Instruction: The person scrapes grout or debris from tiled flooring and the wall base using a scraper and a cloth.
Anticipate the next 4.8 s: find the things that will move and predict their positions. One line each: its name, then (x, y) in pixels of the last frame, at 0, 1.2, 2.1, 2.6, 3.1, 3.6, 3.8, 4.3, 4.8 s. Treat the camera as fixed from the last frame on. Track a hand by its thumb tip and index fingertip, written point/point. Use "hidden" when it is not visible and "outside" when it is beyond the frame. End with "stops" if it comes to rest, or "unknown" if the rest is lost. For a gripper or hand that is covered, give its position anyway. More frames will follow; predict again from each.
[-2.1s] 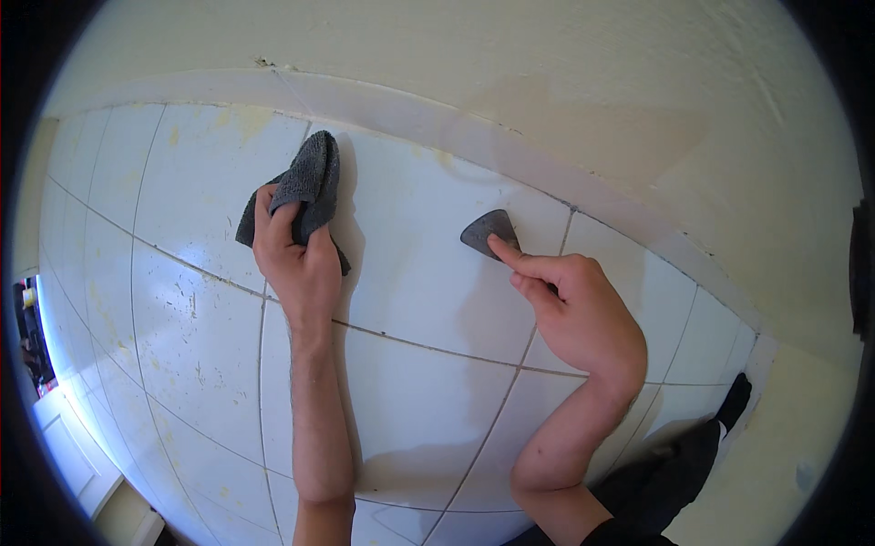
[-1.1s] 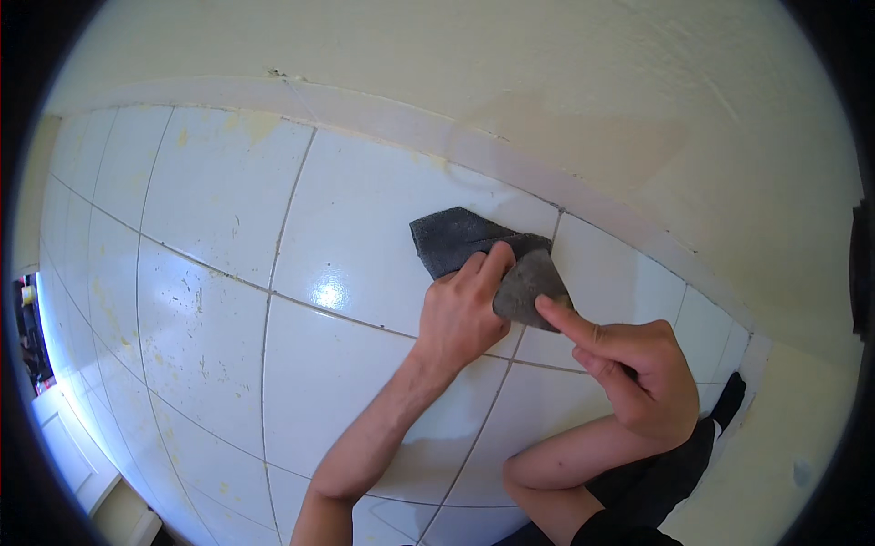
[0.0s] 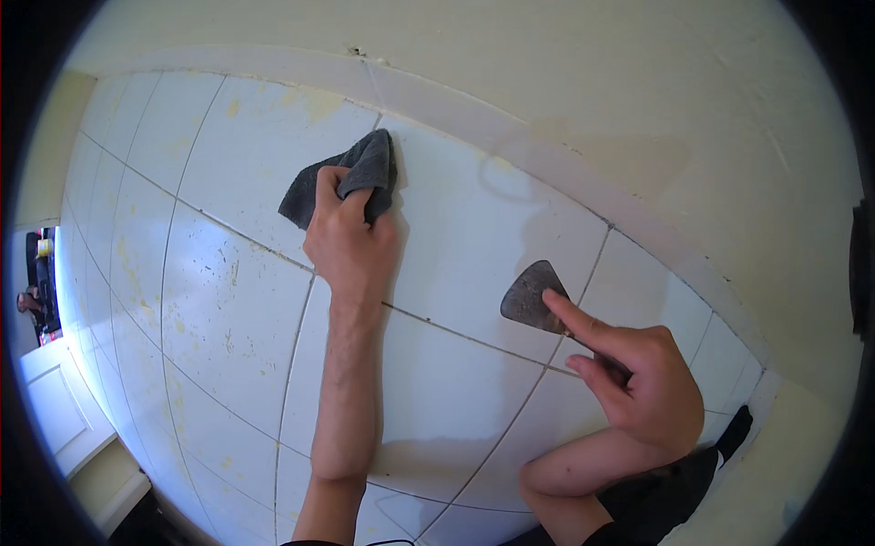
metal scraper: (548, 307) (471, 293) (463, 295) (459, 291) (470, 290) (471, 281) (475, 283) (474, 285) (475, 272)
right hand: (588, 363)/(559, 298) (509, 321)/(476, 291) (498, 323)/(470, 294) (494, 322)/(467, 288) (501, 316)/(474, 284) (505, 311)/(479, 285) (511, 315)/(484, 290) (508, 312)/(481, 285) (510, 306)/(485, 279)

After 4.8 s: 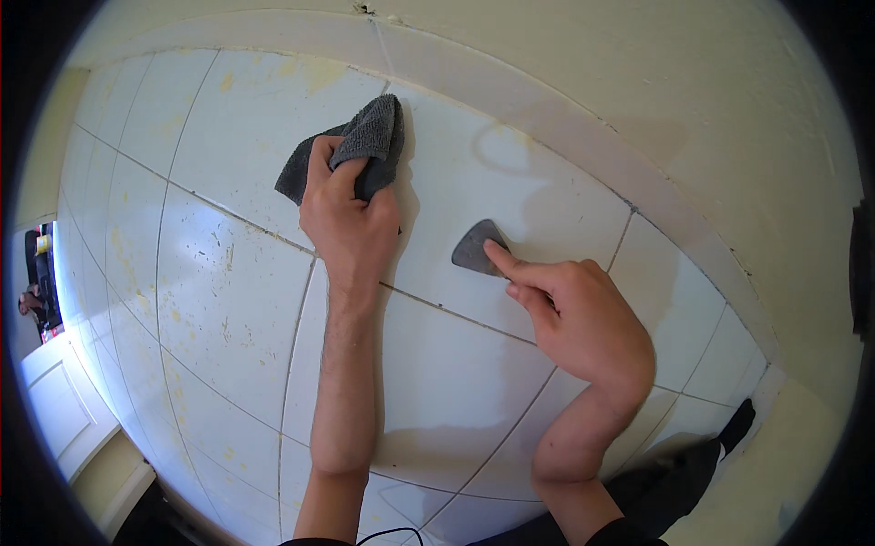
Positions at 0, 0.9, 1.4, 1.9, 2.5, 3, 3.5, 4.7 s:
dark gray cloth: (351, 150) (350, 153) (352, 153) (353, 152) (448, 174) (350, 157) stops
metal scraper: (491, 255) (495, 257) (488, 258) (507, 258) (528, 291) (523, 210) (487, 202) (463, 212)
right hand: (528, 293)/(501, 263) (523, 286)/(498, 248) (518, 293)/(494, 258) (550, 294)/(519, 254) (579, 337)/(544, 273) (562, 254)/(547, 213) (527, 255)/(494, 212) (492, 257)/(467, 212)

